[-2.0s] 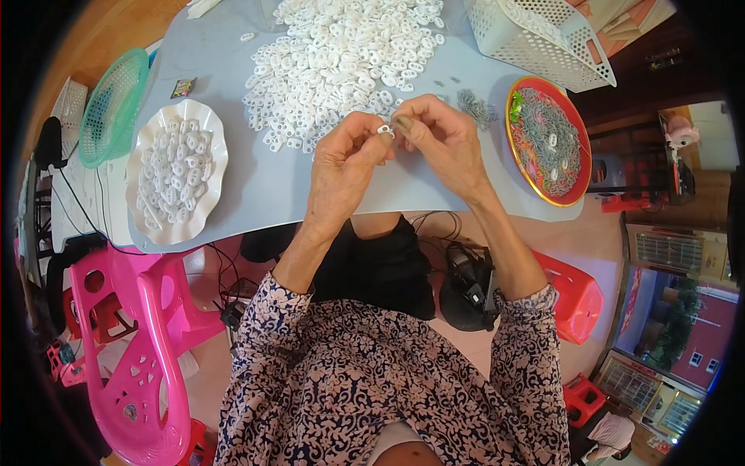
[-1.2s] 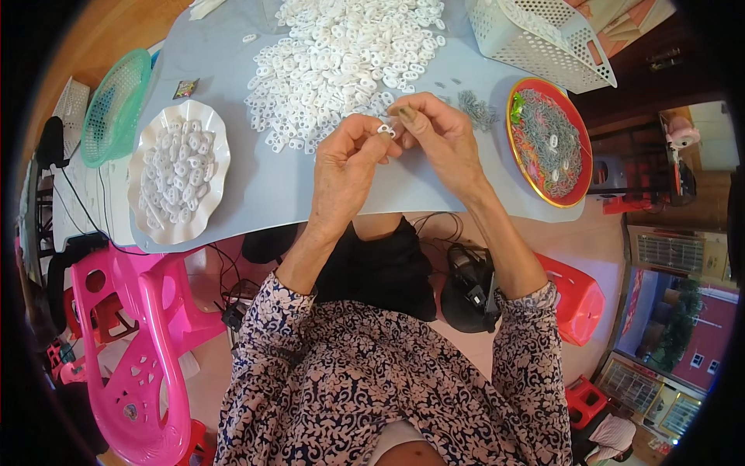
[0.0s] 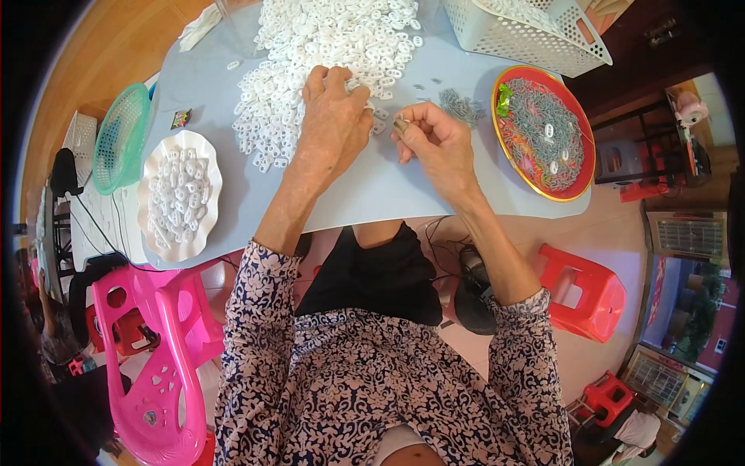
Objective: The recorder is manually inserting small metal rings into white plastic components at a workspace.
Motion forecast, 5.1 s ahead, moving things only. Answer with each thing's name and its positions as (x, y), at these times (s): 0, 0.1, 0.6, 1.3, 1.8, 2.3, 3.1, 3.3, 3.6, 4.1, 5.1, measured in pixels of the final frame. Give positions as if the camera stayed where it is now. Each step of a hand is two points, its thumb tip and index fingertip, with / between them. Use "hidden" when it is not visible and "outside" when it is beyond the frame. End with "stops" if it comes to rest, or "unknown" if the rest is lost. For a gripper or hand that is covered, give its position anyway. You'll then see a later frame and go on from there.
small white plastic component: (397, 126) (397, 125) (400, 117) (379, 116) (371, 120) (376, 121) (379, 115) (369, 130) (365, 138) (360, 148) (365, 144)
small white plastic component: hidden hidden (375, 109) (367, 123) (363, 121) (365, 123) (361, 115) (363, 112) (361, 118) (358, 128) (367, 128)
left hand: (360, 112)/(360, 100) (361, 113)/(361, 102) (364, 118)/(365, 115) (364, 134)/(357, 132) (364, 130)/(364, 123) (357, 124)/(363, 108) (351, 122)/(361, 126) (348, 117)/(361, 122) (350, 122)/(359, 132) (348, 130)/(345, 147) (355, 131)/(359, 147)
right hand: (403, 127)/(396, 124) (402, 127)/(396, 124) (403, 121)/(397, 120) (386, 118)/(375, 113) (377, 124)/(371, 116) (379, 125)/(375, 117) (386, 122)/(380, 111) (380, 128)/(376, 117) (374, 136)/(377, 123) (370, 145)/(371, 126) (373, 141)/(369, 116)

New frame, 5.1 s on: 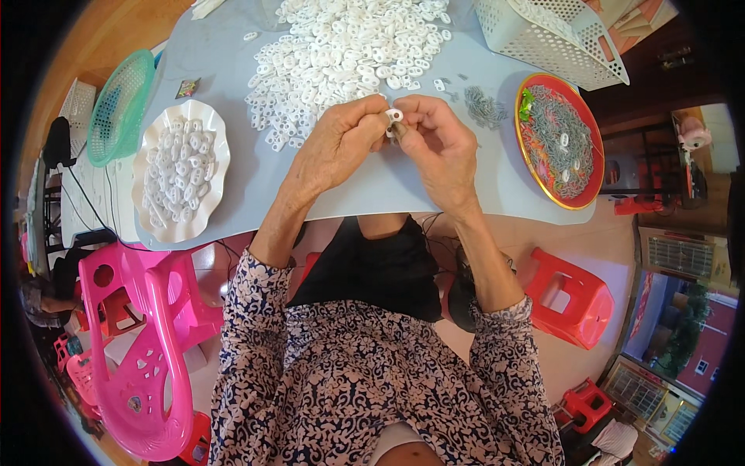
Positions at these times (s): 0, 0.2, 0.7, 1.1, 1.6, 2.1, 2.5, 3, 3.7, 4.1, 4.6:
small white plastic component: (390, 132) (391, 129) (397, 131) (397, 136) (401, 140) (404, 136) (406, 130) (406, 109) hidden hidden hidden
small white plastic component: (395, 115) (391, 114) (397, 122) (396, 127) (400, 134) (403, 130) (405, 125) (405, 104) hidden hidden hidden
left hand: (382, 117)/(383, 134) (380, 112)/(383, 131) (381, 120)/(380, 137) (381, 124)/(376, 140) (384, 132)/(379, 149) (389, 126)/(382, 147) (388, 127)/(385, 146) (390, 128)/(388, 134) (344, 112)/(366, 135) (362, 115)/(376, 140) (371, 117)/(381, 142)
right hand: (399, 130)/(398, 104) (391, 135)/(394, 105) (388, 140)/(393, 113) (388, 144)/(399, 121) (390, 149)/(407, 135) (389, 146)/(406, 130) (399, 133)/(405, 124) (422, 99)/(420, 92) (464, 69)/(464, 63) (455, 90)/(461, 92) (448, 85)/(440, 72)

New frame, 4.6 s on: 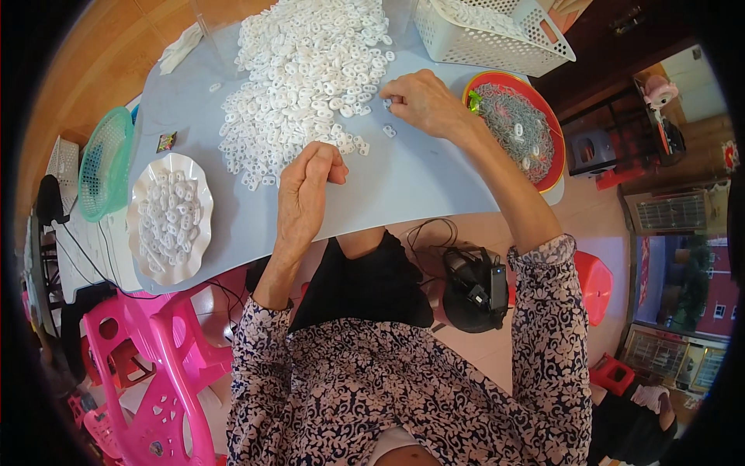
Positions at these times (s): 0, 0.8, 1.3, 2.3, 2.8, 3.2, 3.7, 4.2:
small white plastic component: hidden (342, 139) (343, 151) (342, 154) (343, 155) (348, 154) (346, 151) (345, 148)
left hand: (324, 148)/(339, 168) (337, 150)/(342, 148) (334, 156)/(343, 158) (336, 156)/(342, 163) (339, 158)/(342, 162) (343, 158)/(346, 161) (340, 154)/(347, 157) (344, 155)/(350, 162)
right hand: (396, 103)/(387, 92) (354, 142)/(346, 139) (348, 137)/(341, 135) (349, 139)/(348, 121) (349, 142)/(345, 132) (348, 138)/(350, 144) stops

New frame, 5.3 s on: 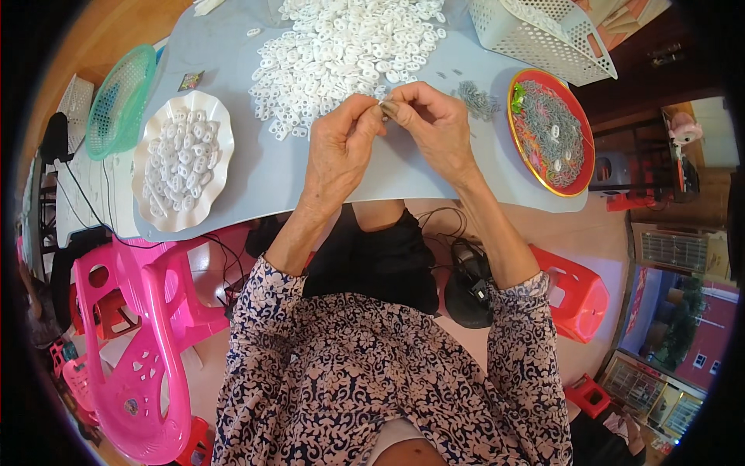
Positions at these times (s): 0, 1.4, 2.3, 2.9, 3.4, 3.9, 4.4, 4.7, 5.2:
small white plastic component: (383, 110) (412, 110) (431, 103) (419, 112) (420, 112) (420, 112) (421, 111) (415, 119) (416, 125)
small white plastic component: hidden hidden (418, 110) (410, 92) (412, 95) (421, 102) (419, 102) (417, 109) (417, 118)
left hand: (376, 111)/(382, 114) (359, 92)/(363, 76) (411, 111)/(412, 114) (399, 89)/(409, 99) (404, 92)/(410, 101) (410, 100)/(410, 110) (408, 96)/(409, 108) (408, 100)/(409, 115) (409, 108)/(402, 121)
right hand: (392, 105)/(390, 106) (418, 115)/(416, 112) (441, 101)/(426, 100) (431, 113)/(425, 102) (427, 116)/(428, 99) (428, 116)/(427, 93) (422, 118)/(423, 93) (404, 127)/(415, 100) (402, 133)/(417, 114)

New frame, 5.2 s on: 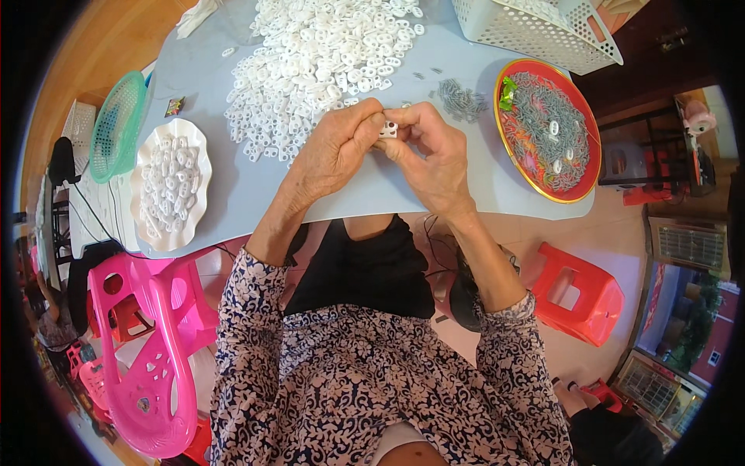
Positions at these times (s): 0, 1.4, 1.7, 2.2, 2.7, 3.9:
small white plastic component: (390, 126) (388, 127) (385, 122) (388, 127) (391, 114) (376, 104)
left hand: (378, 116)/(375, 130) (379, 118)/(379, 133) (377, 114)/(378, 130) (378, 114)/(377, 135) (381, 110)/(385, 121) (364, 95)/(373, 110)
right hand: (375, 142)/(390, 121) (381, 137)/(390, 125) (376, 136)/(388, 121) (380, 134)/(391, 124) (387, 122)/(390, 107) (388, 126)/(382, 121)

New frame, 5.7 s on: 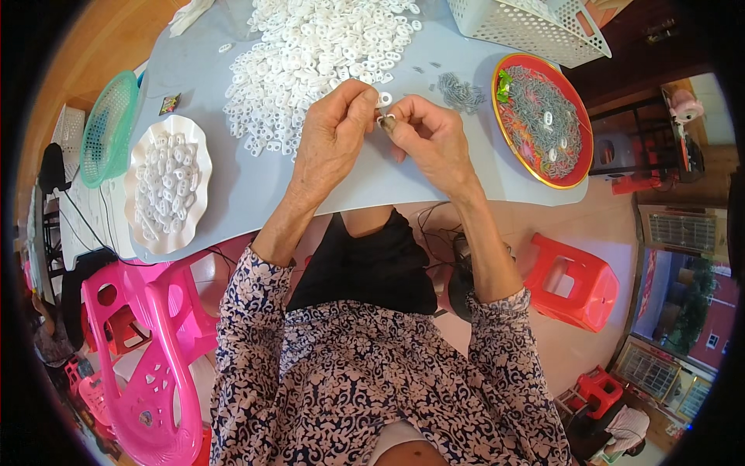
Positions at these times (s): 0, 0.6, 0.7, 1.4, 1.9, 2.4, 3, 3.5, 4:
right hand: (388, 124)/(391, 131) (389, 123)/(392, 130) (390, 123)/(393, 130) (393, 119)/(392, 129) (396, 115)/(392, 125) (389, 123)/(392, 105) (376, 125)/(381, 99) (375, 126)/(385, 104) (378, 120)/(386, 105)

